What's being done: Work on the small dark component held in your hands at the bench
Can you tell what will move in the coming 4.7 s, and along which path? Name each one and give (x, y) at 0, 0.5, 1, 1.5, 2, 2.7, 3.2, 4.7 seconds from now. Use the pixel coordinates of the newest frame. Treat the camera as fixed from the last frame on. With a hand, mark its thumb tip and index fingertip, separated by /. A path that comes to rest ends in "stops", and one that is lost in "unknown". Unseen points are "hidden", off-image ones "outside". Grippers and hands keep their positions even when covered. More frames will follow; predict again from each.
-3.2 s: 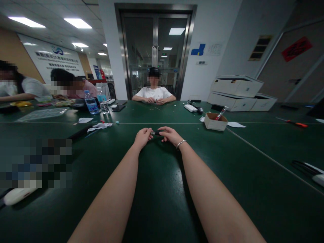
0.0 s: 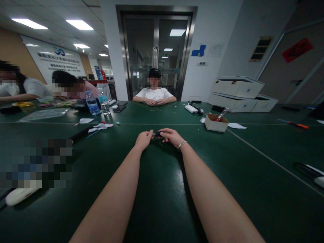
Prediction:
left hand: (153, 130)/(153, 138) (156, 134)/(154, 134) (154, 132)/(154, 130) (155, 134)/(155, 130) (154, 134)/(155, 130) (156, 134)/(156, 130) (154, 133)/(155, 131) (156, 133)/(155, 133)

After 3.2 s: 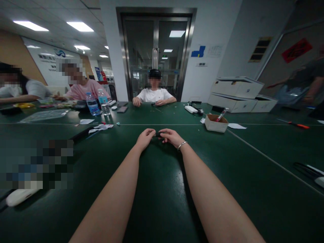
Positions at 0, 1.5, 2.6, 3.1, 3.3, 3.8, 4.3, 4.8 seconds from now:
right hand: (160, 135)/(159, 132) (160, 131)/(160, 130) (161, 132)/(160, 131) (160, 134)/(162, 127) (160, 133)/(160, 131) (162, 133)/(163, 127) (160, 135)/(161, 129) (161, 134)/(161, 130)

